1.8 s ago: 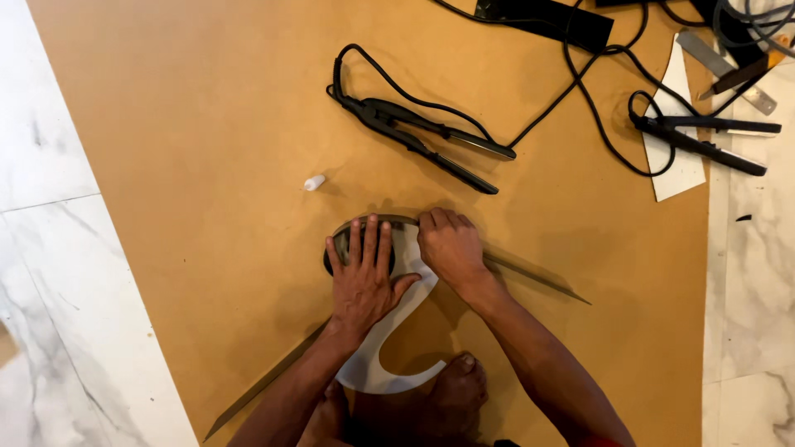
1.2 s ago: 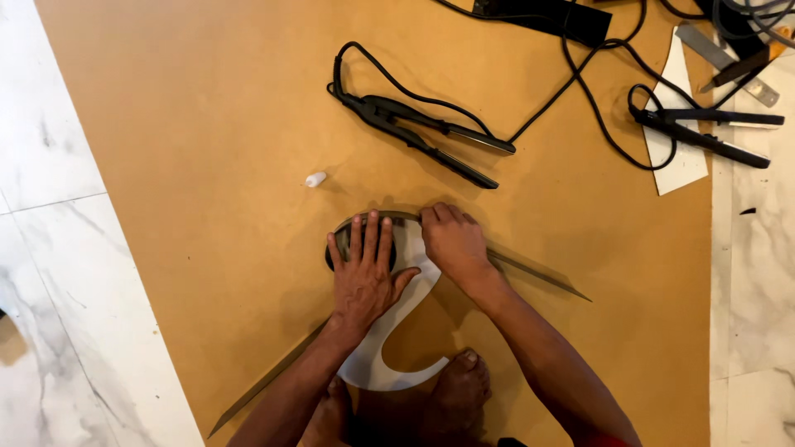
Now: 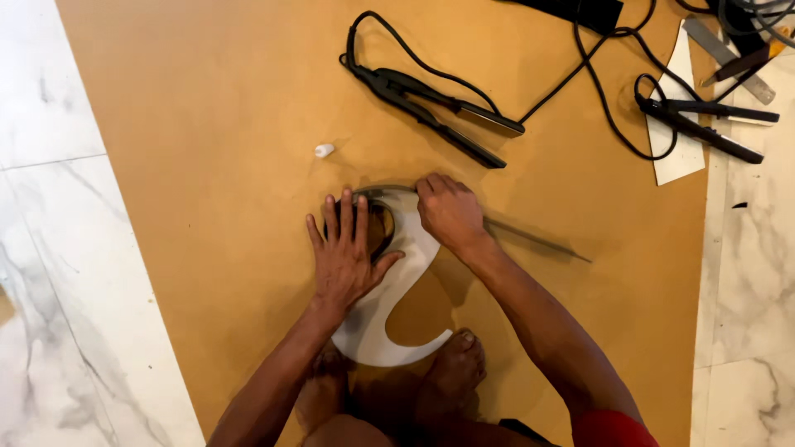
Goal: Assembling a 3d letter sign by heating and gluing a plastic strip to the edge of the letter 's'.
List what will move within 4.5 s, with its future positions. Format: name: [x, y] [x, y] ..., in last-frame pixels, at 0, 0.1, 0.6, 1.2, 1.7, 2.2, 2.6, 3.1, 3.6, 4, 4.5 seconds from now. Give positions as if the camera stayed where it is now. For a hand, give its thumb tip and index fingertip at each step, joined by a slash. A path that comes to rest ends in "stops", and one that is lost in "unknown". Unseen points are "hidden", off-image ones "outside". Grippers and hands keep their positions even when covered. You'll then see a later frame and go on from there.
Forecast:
large black hair straightener: [432, 109] [432, 109] [432, 109] [420, 100] [433, 91] [515, 206] [463, 224] [455, 222] [443, 212] stops
long dark plastic strip: [400, 187] [395, 182] [392, 180] [390, 183] [390, 181] [396, 177] [394, 175] [396, 175] [387, 165] [381, 165] [380, 170]
left hand: [403, 252]/[363, 196] [399, 247]/[357, 194] [394, 241]/[352, 191] [384, 240]/[351, 193] [384, 239]/[349, 191] [414, 233]/[386, 175] [413, 225]/[386, 173] [411, 224]/[386, 174] [412, 225]/[388, 176] [407, 220]/[384, 170] [403, 223]/[387, 172]
right hand: [424, 198]/[424, 194] [419, 192]/[419, 188] [420, 188]/[420, 184] [426, 136]/[423, 95] [423, 127]/[443, 71] [459, 223]/[493, 162] [431, 225]/[451, 184] [427, 227]/[446, 187] [417, 215]/[433, 177] [422, 204]/[426, 176] [413, 209]/[422, 175]

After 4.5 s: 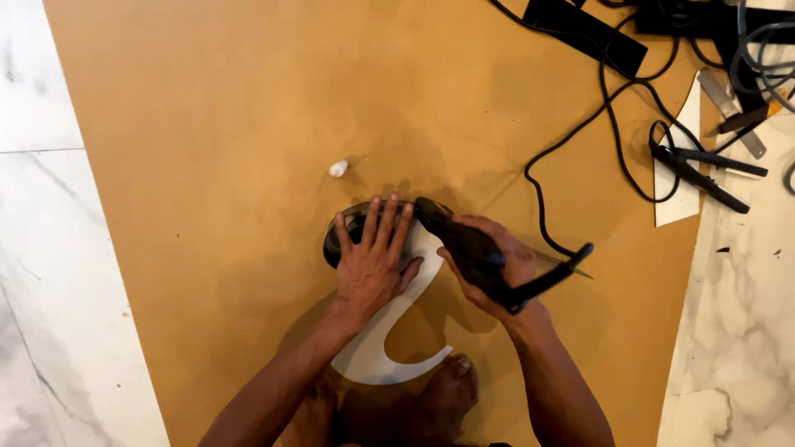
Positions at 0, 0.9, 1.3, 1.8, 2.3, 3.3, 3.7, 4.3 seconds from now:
large black hair straightener: [470, 248] [469, 236] stops
left hand: [419, 254]/[412, 204] [422, 267]/[408, 209] [425, 270]/[403, 209] stops

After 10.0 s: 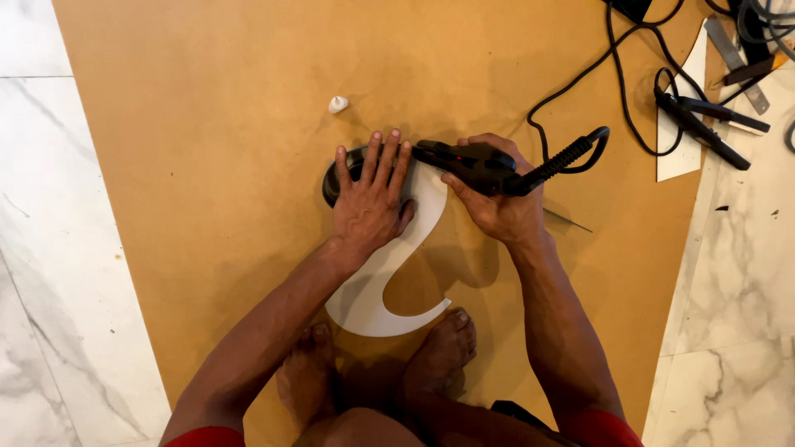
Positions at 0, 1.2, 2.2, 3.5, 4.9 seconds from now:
large black hair straightener: [473, 166] [474, 166] [475, 168] [490, 181] [479, 186]
left hand: [410, 198]/[409, 141] [415, 203]/[407, 141] [394, 190]/[408, 143] [406, 187]/[412, 143] [395, 182]/[393, 141]
right hand: [447, 170]/[472, 140] [447, 173]/[474, 140] [448, 174]/[475, 143] [462, 180]/[487, 150] [450, 187]/[475, 158]

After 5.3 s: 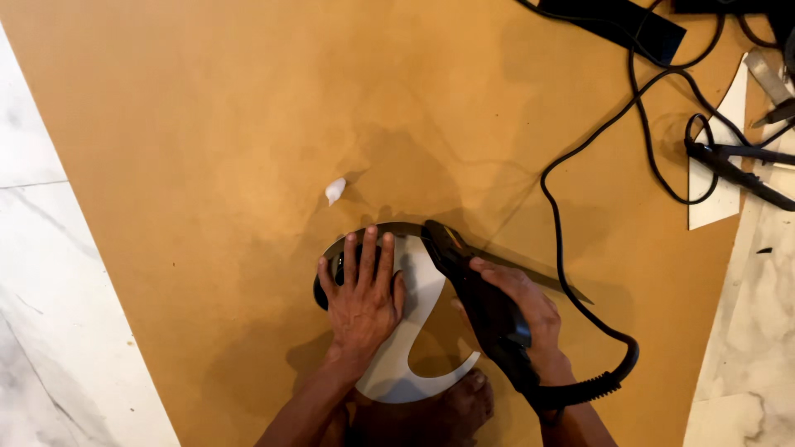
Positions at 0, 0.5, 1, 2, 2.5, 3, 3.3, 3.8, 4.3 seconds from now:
large black hair straightener: [484, 304] [487, 306] [496, 310] [496, 312] [497, 314] [494, 318] [495, 315] [498, 309] [498, 309]
long dark plastic strip: [407, 228] [411, 229] [416, 231] [418, 229] [419, 230] [424, 235] [427, 229] stops
left hand: [399, 272]/[388, 234] [401, 272]/[389, 235] [398, 269]/[391, 233] [400, 272]/[390, 234] [401, 273]/[389, 234] [408, 263]/[420, 197] [407, 259]/[429, 182] [407, 255]/[432, 185] [409, 252]/[432, 185]
right hand: [455, 304]/[477, 273] [456, 304]/[484, 274] [468, 302]/[497, 278] [462, 307]/[497, 277] [463, 310]/[498, 280] [462, 311]/[493, 284] [461, 307]/[498, 280] stops

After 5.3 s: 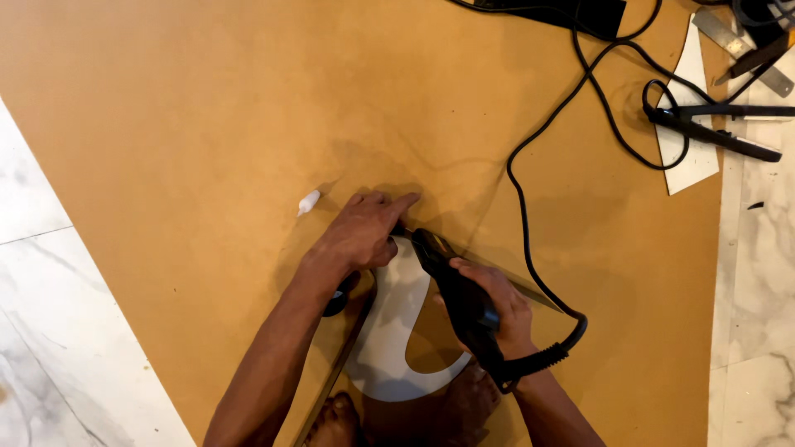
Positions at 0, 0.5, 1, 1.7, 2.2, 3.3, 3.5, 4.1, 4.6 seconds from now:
left hand: [386, 246]/[417, 195] [392, 234]/[418, 202] [394, 233]/[418, 203] [412, 303]/[410, 270] [404, 280]/[408, 254] [406, 282]/[408, 247] [407, 284]/[408, 247] [406, 281]/[408, 246] [406, 289]/[413, 270]

